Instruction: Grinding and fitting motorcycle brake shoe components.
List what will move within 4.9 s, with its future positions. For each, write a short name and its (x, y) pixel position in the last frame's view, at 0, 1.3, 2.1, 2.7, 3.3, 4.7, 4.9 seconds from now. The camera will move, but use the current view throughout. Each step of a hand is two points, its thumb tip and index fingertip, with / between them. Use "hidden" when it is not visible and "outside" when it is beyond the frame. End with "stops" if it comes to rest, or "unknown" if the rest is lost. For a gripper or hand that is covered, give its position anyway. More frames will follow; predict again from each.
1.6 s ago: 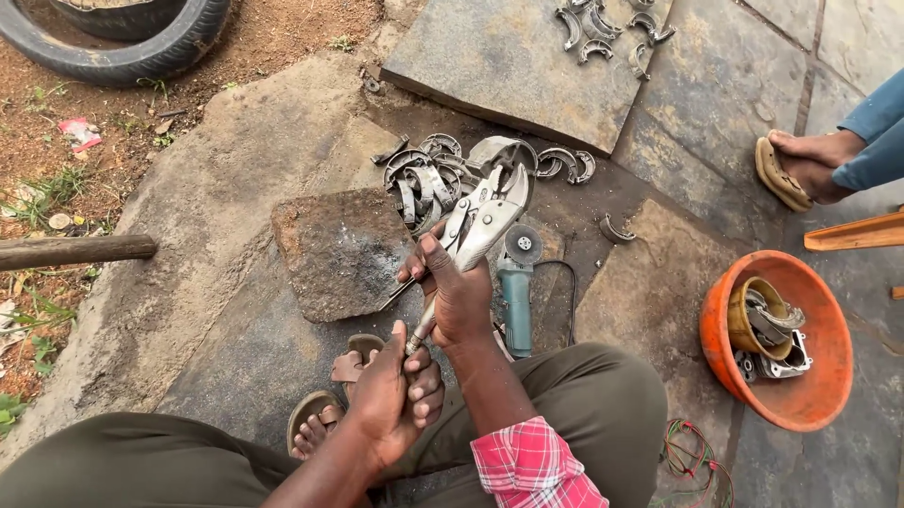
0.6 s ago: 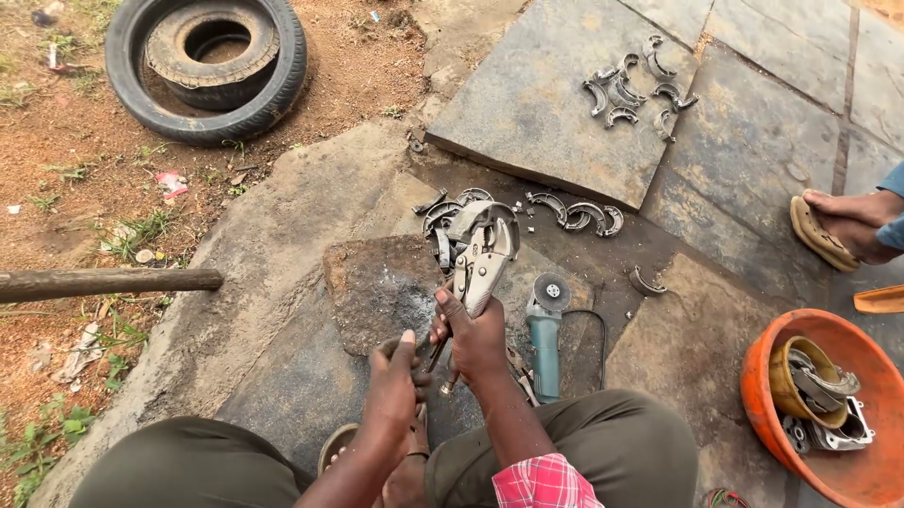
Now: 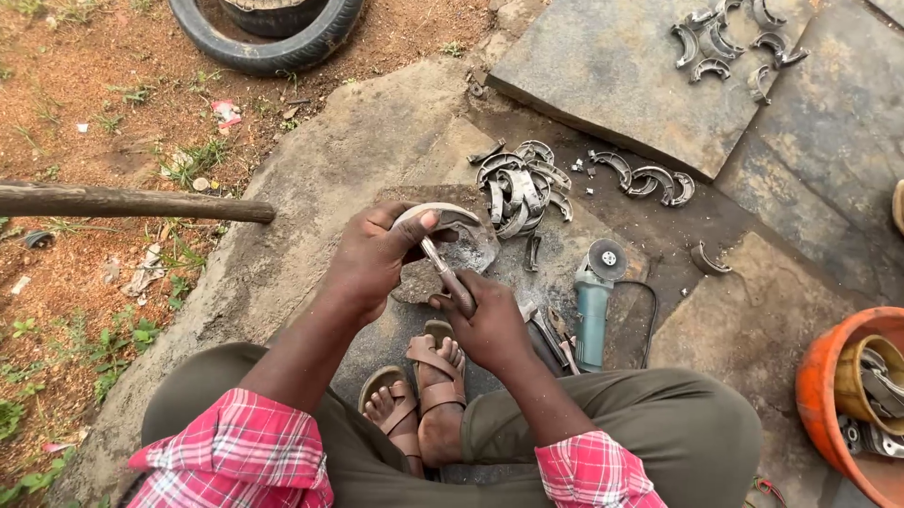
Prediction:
silver locking pliers: (446, 272) (425, 238) (365, 216) (400, 206) (402, 208) (567, 186) (567, 186)
curved metal brake shoe: (435, 213) (422, 193) (377, 184) (408, 173) (418, 195) (488, 218) (488, 218)
teal angle grinder: (593, 301) (593, 301) (593, 301) (593, 301) (593, 301) (595, 232) (597, 232)
left hand: (431, 217)/(439, 212) (382, 270)/(364, 272) (335, 224)/(312, 233) (365, 217)/(345, 224) (372, 236)/(359, 237) (571, 356)/(547, 301) (578, 336)/(548, 307)
right hand: (434, 301)/(444, 285) (373, 386)/(385, 349) (380, 324)/(373, 315) (403, 350)/(406, 322) (654, 287)/(667, 274) (563, 291)/(560, 289) (546, 295)/(559, 293)

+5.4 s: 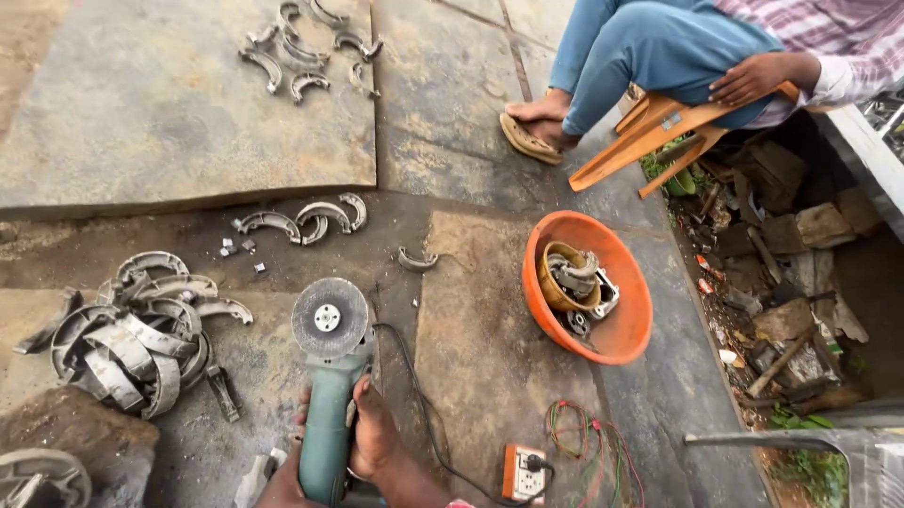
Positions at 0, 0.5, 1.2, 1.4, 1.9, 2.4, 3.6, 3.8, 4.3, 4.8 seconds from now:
silver locking pliers: (25, 492) (25, 492) (25, 492) (25, 492) (25, 492) (25, 492) outside outside outside outside
curved metal brake shoe: (45, 466) (45, 466) (45, 466) (45, 466) (45, 466) (45, 466) (1, 482) (2, 474) outside (8, 467)
teal angle grinder: (331, 398) (327, 393) (332, 394) (329, 376) (323, 385) (318, 389) (198, 445) (188, 445) (185, 431) (178, 431)
left hand: (340, 484)/(324, 436) (355, 480)/(317, 442) (363, 487)/(332, 458) (367, 474)/(338, 449) (372, 478)/(340, 451) (372, 477)/(345, 458) outside outside outside outside
right hand: (372, 385)/(315, 384) (372, 384)/(313, 378) (377, 385)/(324, 385) (378, 367)/(328, 382) (374, 369)/(329, 384) (361, 354)/(325, 382) (255, 455)/(259, 418) (247, 450)/(255, 412) (248, 436)/(256, 398) (246, 434)/(251, 397)

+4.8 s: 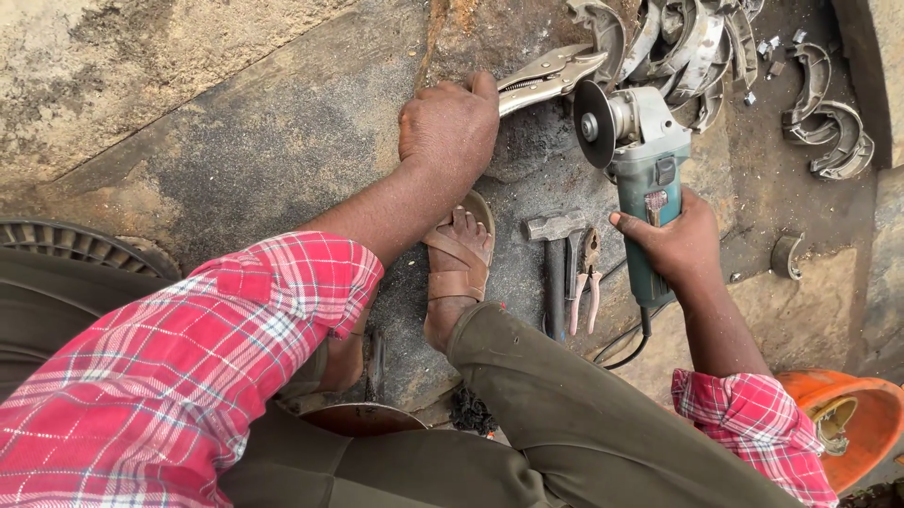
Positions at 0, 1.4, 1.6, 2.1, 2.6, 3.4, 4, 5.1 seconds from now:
teal angle grinder: (647, 178) (649, 174) (648, 175) (646, 175) (643, 174) (645, 166) (643, 157) (640, 157)
right hand: (615, 222)/(643, 206) (618, 219)/(660, 205) (615, 219)/(655, 205) (614, 218)/(647, 200) (608, 215)/(637, 194) (610, 209)/(637, 188) (609, 200)/(635, 180) (607, 202)/(635, 181)

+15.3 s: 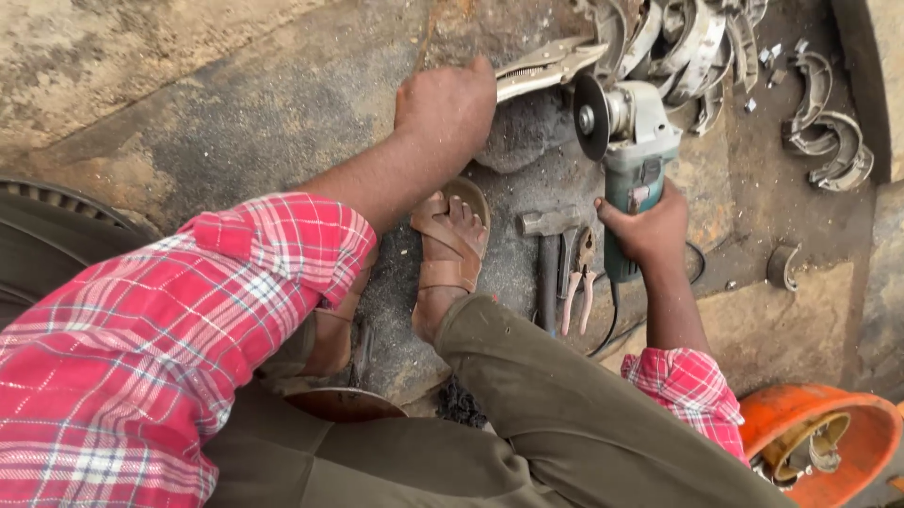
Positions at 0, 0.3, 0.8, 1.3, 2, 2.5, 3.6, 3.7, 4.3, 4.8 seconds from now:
silver locking pliers: (535, 71) (534, 64) (525, 66) (528, 67) (528, 59) (516, 66) (520, 70) (520, 68) (515, 53) (517, 78)
curved metal brake shoe: (610, 30) (610, 34) (601, 38) (604, 30) (606, 18) (591, 24) (592, 37) (591, 33) (594, 4) (587, 33)
teal angle grinder: (634, 168) (634, 162) (624, 165) (629, 167) (627, 160) (616, 163) (623, 240) (624, 243) (657, 250) (663, 250)
left hand: (464, 116)/(456, 86) (462, 113)/(456, 83) (463, 108)/(455, 84) (460, 108)/(453, 80) (461, 107)/(453, 79) (449, 100)/(448, 81) (489, 125)/(447, 86) (488, 124)/(447, 86) (482, 120)/(446, 110) (499, 148)/(441, 150)
right hand: (600, 204)/(628, 185) (598, 201)/(627, 182) (591, 203)/(618, 186) (594, 204)/(619, 189) (593, 196)/(617, 180) (581, 195)/(606, 183) (602, 246)/(602, 248) (607, 248)/(603, 252) (613, 260)/(641, 262) (587, 114)/(548, 107)

